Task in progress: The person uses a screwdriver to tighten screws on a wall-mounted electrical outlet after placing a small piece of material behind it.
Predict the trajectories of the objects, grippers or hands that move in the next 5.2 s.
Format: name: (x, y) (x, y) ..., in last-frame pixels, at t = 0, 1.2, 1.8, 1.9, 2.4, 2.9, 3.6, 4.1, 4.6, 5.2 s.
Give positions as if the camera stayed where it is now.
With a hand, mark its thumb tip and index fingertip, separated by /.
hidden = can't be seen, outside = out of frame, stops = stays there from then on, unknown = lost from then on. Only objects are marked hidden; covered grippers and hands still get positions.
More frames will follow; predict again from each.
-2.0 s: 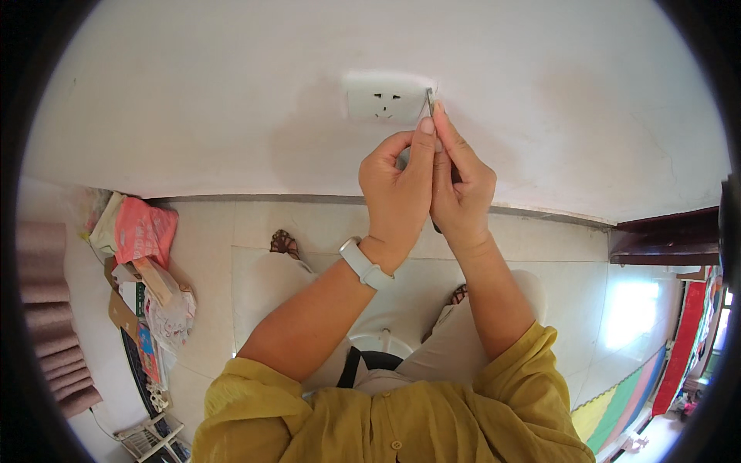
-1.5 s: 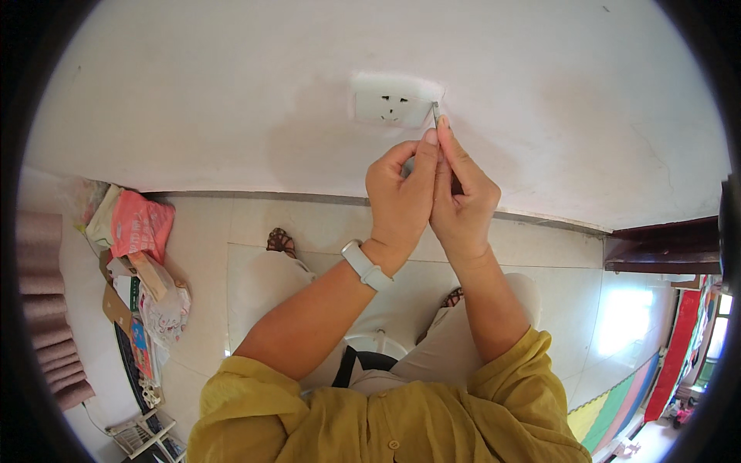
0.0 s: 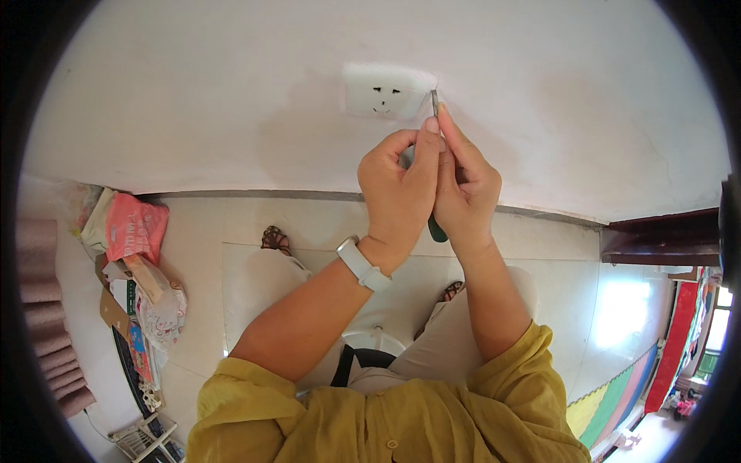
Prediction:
green-handled flathead screwdriver: (439, 150) (440, 145) (433, 150) (439, 139) (424, 144) (433, 141) (505, 118) (499, 118) (504, 125) (487, 113)
small grey cloth: (406, 159) (407, 147) (401, 155) (405, 141) (391, 154) (394, 143) (364, 158) (309, 205) hidden hidden
left hand: (431, 128)/(436, 147) (435, 119)/(433, 144) (429, 123)/(429, 150) (433, 112)/(433, 138) (415, 124)/(428, 147) (422, 114)/(434, 137) (387, 119)/(380, 103) (383, 141)/(403, 86) (377, 150)/(405, 88) (382, 153)/(406, 89)
right hand: (441, 144)/(441, 108) (443, 139)/(441, 101) (438, 140)/(437, 103) (441, 134)/(440, 98) (429, 141)/(430, 104) (434, 128)/(435, 94) (509, 131)/(461, 87) (508, 136)/(452, 89) (515, 146)/(460, 100) (501, 138)/(440, 90)

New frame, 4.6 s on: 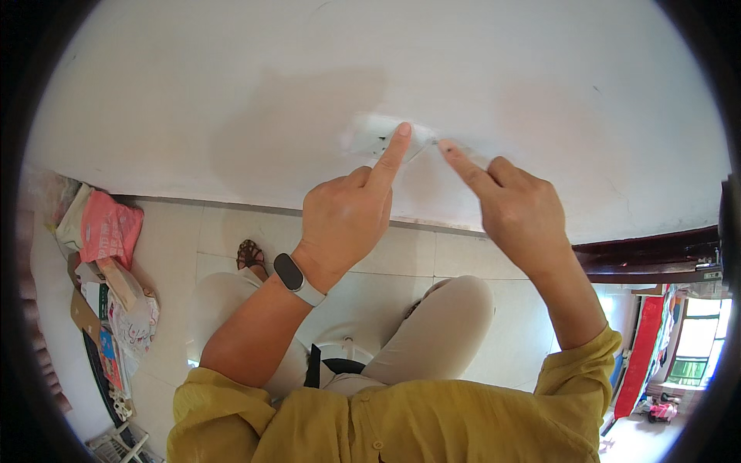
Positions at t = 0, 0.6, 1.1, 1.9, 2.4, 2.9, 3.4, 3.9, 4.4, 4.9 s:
green-handled flathead screwdriver: (486, 171) (473, 161) (476, 159) (481, 165) (481, 162) (462, 151) (469, 157) (456, 146) (454, 154) (458, 143)
left hand: (370, 182)/(404, 131) (373, 185)/(405, 132) (372, 184)/(406, 132) (378, 183)/(403, 132) (391, 181)/(398, 129) (385, 179)/(381, 120) (384, 178)/(360, 118) (385, 185)/(361, 125) (387, 185)/(365, 126) (393, 183)/(369, 122)
right hand: (493, 189)/(452, 147) (482, 181)/(436, 137) (484, 183)/(443, 140) (490, 186)/(447, 144) (484, 184)/(444, 140) (470, 170)/(422, 127) (473, 175)/(431, 135) (470, 163)/(416, 125) (461, 171)/(406, 136) (467, 163)/(414, 124)

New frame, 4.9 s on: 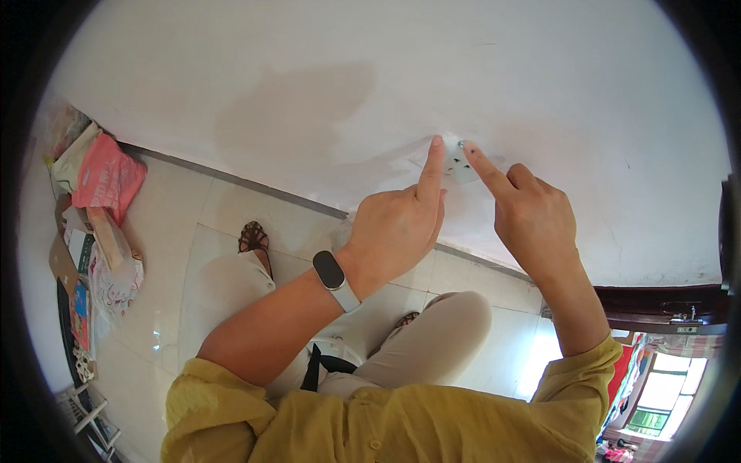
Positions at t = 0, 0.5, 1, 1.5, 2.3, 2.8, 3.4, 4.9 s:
green-handled flathead screwdriver: (504, 176) (498, 175) (499, 175) (488, 182) (504, 208) (494, 207) (484, 228) (439, 209)
small grey cloth: (345, 229) (344, 226) (342, 233) hidden hidden hidden hidden (412, 255)
left hand: (439, 199)/(435, 139) (436, 197)/(430, 140) (436, 196)/(430, 138) (436, 195)/(437, 135) (439, 202)/(450, 148) (434, 203)/(464, 161) (434, 227)/(460, 203) (445, 183)/(440, 183)
right hand: (505, 194)/(472, 151) (502, 192)/(468, 148) (503, 193)/(473, 150) (490, 197)/(461, 157) (497, 216)/(490, 180) (484, 221)/(484, 177) (471, 233)/(481, 195) (438, 191)/(466, 170)

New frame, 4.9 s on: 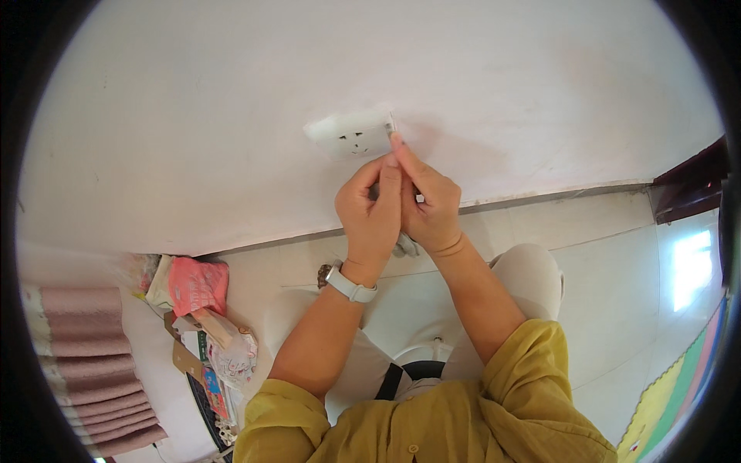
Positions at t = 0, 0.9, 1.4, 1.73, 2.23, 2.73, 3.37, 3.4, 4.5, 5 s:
green-handled flathead screwdriver: (408, 185) (403, 180) (400, 190) (397, 192) (398, 186) (398, 179) (399, 189) (399, 190) (424, 188) (423, 192)
small grey cloth: (404, 245) (401, 253) (397, 264) (394, 263) (389, 258) (394, 258) (394, 262) (390, 262) (399, 187) (400, 194)
left hand: (391, 159)/(399, 158) (390, 153)/(403, 168) (385, 160)/(400, 180) (383, 164)/(397, 187) (388, 158)/(399, 171) (388, 157)/(396, 168) (389, 163)/(396, 174) (388, 163)/(396, 176) (415, 162)/(423, 176) (412, 168)/(422, 177)
right hand: (403, 167)/(397, 132) (403, 172)/(395, 133) (399, 176)/(392, 135) (396, 181)/(389, 140) (398, 175)/(395, 133) (397, 173)/(394, 132) (399, 177)/(395, 140) (400, 178)/(396, 140) (423, 173)/(417, 138) (422, 177)/(416, 147)

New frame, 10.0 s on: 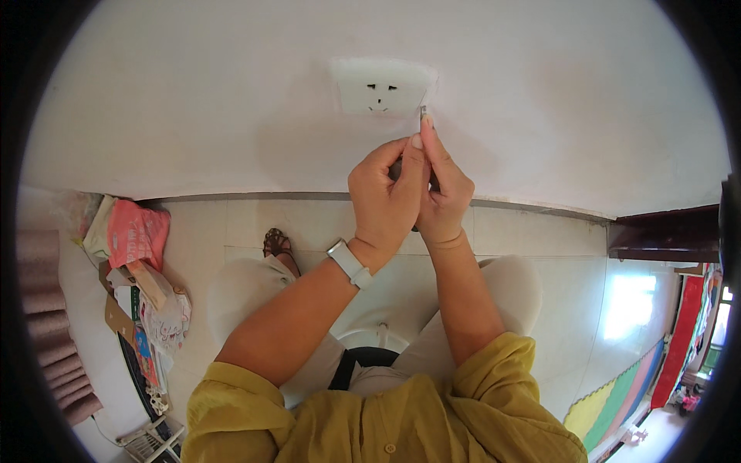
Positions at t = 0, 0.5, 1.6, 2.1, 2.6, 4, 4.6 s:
green-handled flathead screwdriver: (421, 163) (412, 173) (417, 169) (426, 162) (418, 173) (418, 176) (460, 190)
small grey cloth: (395, 170) (387, 178) (390, 177) (398, 168) (393, 178) (390, 173) (421, 220)
left hand: (418, 143)/(421, 147) (409, 149)/(412, 153) (414, 146)/(415, 147) (421, 140)/(426, 146) (414, 151)/(417, 156) (409, 148)/(420, 161) (422, 156)/(435, 158)
right hand: (418, 154)/(423, 122) (409, 159)/(414, 128) (412, 157)/(417, 125) (413, 152)/(429, 118) (413, 163)/(419, 131) (418, 164)/(416, 126) (456, 205)/(451, 162)

